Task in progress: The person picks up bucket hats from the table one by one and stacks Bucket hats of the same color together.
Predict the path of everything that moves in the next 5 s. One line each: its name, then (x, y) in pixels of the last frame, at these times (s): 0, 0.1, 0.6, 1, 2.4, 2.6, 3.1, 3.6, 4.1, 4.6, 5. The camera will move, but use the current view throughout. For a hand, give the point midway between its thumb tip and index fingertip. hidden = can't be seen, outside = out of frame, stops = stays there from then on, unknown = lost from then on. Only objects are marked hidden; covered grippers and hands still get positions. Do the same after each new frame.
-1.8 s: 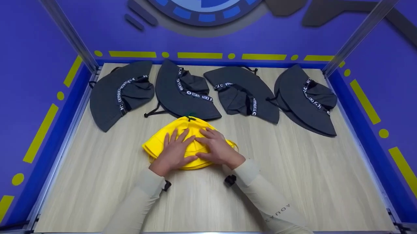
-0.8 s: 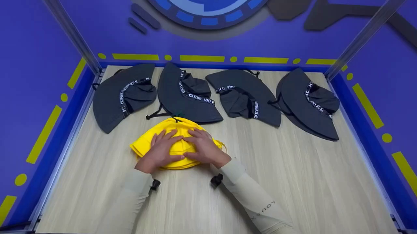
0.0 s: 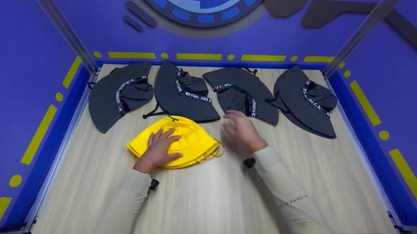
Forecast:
dark gray bucket hat with lettered band: (242, 94) (242, 94) (241, 93) (241, 92) (252, 81) (256, 80) (261, 104) (266, 112) (269, 117) (271, 125) (267, 127)
right hand: (226, 124) (233, 121) (261, 116) (262, 116) (278, 99) (282, 102) (292, 116) (307, 121) (321, 124) (319, 126) (307, 125)

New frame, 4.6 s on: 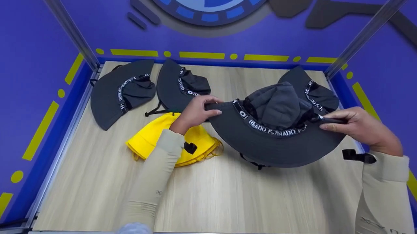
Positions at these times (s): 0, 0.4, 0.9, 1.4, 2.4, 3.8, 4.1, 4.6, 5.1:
dark gray bucket hat with lettered band: (274, 125) (270, 125) (259, 134) (258, 136) stops
dark gray bucket hat with lettered band: (313, 94) (313, 94) (313, 94) (313, 94) (313, 94) (307, 99) (309, 99) (310, 86) (310, 75)
left hand: (224, 109) (228, 119) (225, 125) (224, 128) (257, 145) unknown
right hand: (322, 127) (310, 126) (296, 130) (292, 129) (303, 119) (326, 125) (326, 123) (326, 113) (332, 112)

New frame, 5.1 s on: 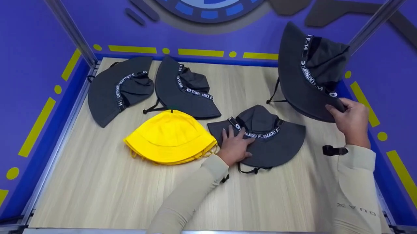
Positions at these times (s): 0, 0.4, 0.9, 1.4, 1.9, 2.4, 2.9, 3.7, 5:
dark gray bucket hat with lettered band: (309, 73) (301, 68) (286, 81) (288, 90) (293, 88) (277, 109) (265, 126) (258, 129) (258, 131)
left hand: (255, 149) (254, 149) (242, 107) (231, 62) (231, 78) (227, 107) (224, 121) (222, 125) (220, 114)
right hand: (330, 111) (329, 104) (333, 105) (343, 108) (351, 101) (335, 113) (316, 119) (300, 126) (247, 143)

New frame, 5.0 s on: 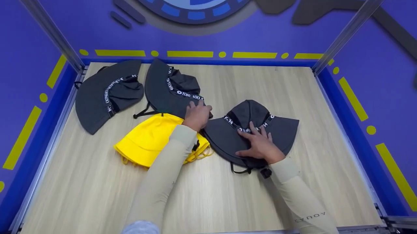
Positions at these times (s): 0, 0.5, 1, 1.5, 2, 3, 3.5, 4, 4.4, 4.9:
dark gray bucket hat with lettered band: (173, 90) (173, 90) (173, 89) (172, 88) (170, 87) (177, 73) (197, 78) (219, 82) (234, 90) (256, 93)
left hand: (211, 115) (211, 116) (210, 114) (206, 115) (203, 102) (178, 81) (176, 82) (181, 88) (184, 93) (202, 99)

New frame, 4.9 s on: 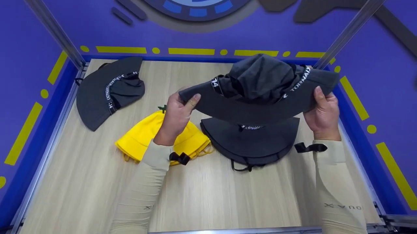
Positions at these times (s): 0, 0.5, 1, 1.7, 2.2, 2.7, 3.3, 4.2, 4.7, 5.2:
dark gray bucket hat with lettered band: (259, 90) (266, 117) (258, 123) (252, 129) stops
left hand: (204, 96) (217, 120) (216, 119) (215, 120) (214, 124) (214, 123) (212, 123) (127, 110) (118, 113) (109, 112)
right hand: (316, 86) (318, 112) (304, 118) (293, 128) (294, 129) (285, 118) (242, 138) (240, 139) unknown

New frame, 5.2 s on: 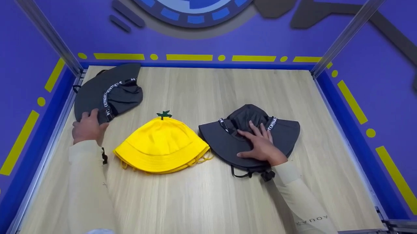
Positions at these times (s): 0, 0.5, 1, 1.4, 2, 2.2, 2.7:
dark gray bucket hat with lettered band: (107, 95) (108, 92) (110, 91) (116, 78) (162, 69) (179, 67) (205, 70)
left hand: (107, 119) (98, 119) (85, 119) (85, 112) (126, 101) (139, 101) (159, 101)

